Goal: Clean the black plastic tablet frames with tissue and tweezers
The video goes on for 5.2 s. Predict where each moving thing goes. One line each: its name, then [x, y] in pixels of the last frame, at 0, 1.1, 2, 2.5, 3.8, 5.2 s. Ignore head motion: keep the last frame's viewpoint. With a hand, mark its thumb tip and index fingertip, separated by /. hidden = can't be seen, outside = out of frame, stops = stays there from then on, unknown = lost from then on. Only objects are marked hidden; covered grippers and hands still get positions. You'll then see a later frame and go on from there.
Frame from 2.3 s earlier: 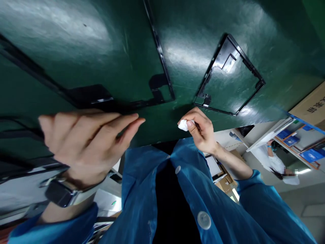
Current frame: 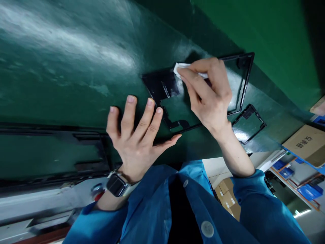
crumpled white tissue: [180, 69] [145, 77] [158, 100] [157, 123] [47, 47] hidden
black plastic tablet frame: [51, 156] [51, 156] [51, 156] [51, 156] [82, 54] [86, 35]
left hand: [178, 138]/[162, 110] [169, 135]/[163, 115] [171, 137]/[147, 104] [117, 164]/[89, 164] [145, 131]/[36, 91] [133, 133]/[63, 91]
right hand: [179, 72]/[168, 75] [152, 78]/[144, 83] [163, 105]/[158, 107] [164, 127]/[156, 129] [76, 60]/[41, 60] unknown

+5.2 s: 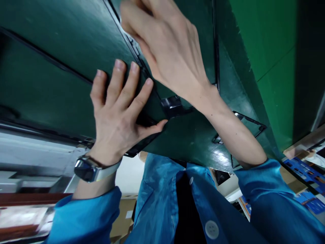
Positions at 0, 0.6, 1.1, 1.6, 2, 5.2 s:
crumpled white tissue: hidden hidden [137, 55] [150, 77] [158, 101] [215, 112]
black plastic tablet frame: [165, 37] [165, 37] [165, 37] [165, 37] [165, 37] [170, 45]
left hand: [168, 123]/[153, 79] [172, 124]/[155, 80] [172, 124]/[154, 79] [165, 125]/[142, 70] [162, 126]/[139, 68] [193, 121]/[174, 68]

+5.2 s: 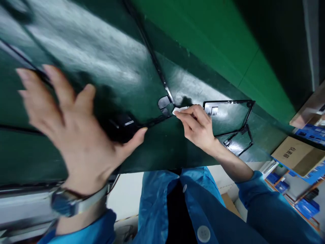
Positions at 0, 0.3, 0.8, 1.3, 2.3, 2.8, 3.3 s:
crumpled white tissue: [178, 110] [177, 107] [169, 91] [156, 68] [139, 60] [129, 45] [81, 75]
black plastic tablet frame: [89, 58] [73, 35] [73, 35] [73, 35] [143, 103] [140, 106] [140, 106]
left hand: [154, 129]/[103, 81] [169, 119]/[125, 77] [161, 116]/[127, 78] [160, 116]/[128, 80] [131, 119]/[57, 77] [123, 118]/[54, 82] [126, 117]/[52, 80]
right hand: [181, 116]/[174, 115] [183, 112]/[173, 110] [178, 98]/[166, 94] [164, 74]/[150, 71] [148, 70]/[130, 64] [136, 51]/[120, 51] [86, 70]/[101, 86]

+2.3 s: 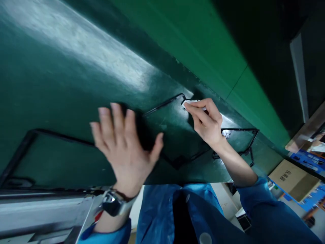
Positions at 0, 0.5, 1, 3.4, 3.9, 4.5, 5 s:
crumpled white tissue: [187, 104] [184, 95] [149, 112] [163, 107] [152, 112] [200, 108] [237, 140]
black plastic tablet frame: [178, 129] [175, 130] [175, 130] hidden [174, 123] [186, 123] [229, 148]
left hand: [166, 140]/[140, 115] [157, 138]/[134, 117] [159, 137]/[135, 116] unknown
right hand: [191, 109]/[182, 107] [187, 99]/[176, 97] [158, 111]/[154, 116] [161, 114]/[151, 108] [157, 113]/[146, 116] [198, 110]/[195, 109] [234, 140]/[236, 137]

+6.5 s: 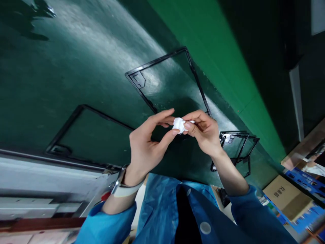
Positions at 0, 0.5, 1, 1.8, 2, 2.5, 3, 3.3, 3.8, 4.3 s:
crumpled white tissue: [179, 125] [170, 127] [146, 114] [22, 17] outside [153, 99] [168, 137] [157, 88] [31, 8] outside
left hand: [176, 129]/[173, 111] [163, 121]/[165, 121] [150, 125]/[151, 124] [128, 116]/[128, 109] [127, 117]/[127, 109] [142, 111]/[143, 100] [167, 129]/[165, 127] [167, 120]/[142, 89] [169, 118]/[151, 92] [170, 117]/[157, 95]
right hand: [179, 125]/[181, 121] [173, 128]/[172, 116] [141, 109]/[142, 108] [26, 5]/[31, 22] unknown

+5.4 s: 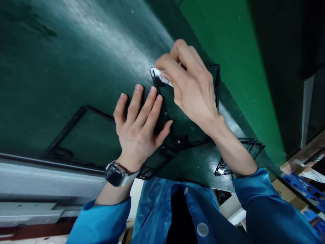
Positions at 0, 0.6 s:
crumpled white tissue: [160, 75] [154, 70]
right hand: [167, 68]/[158, 78] [164, 73]/[153, 82]

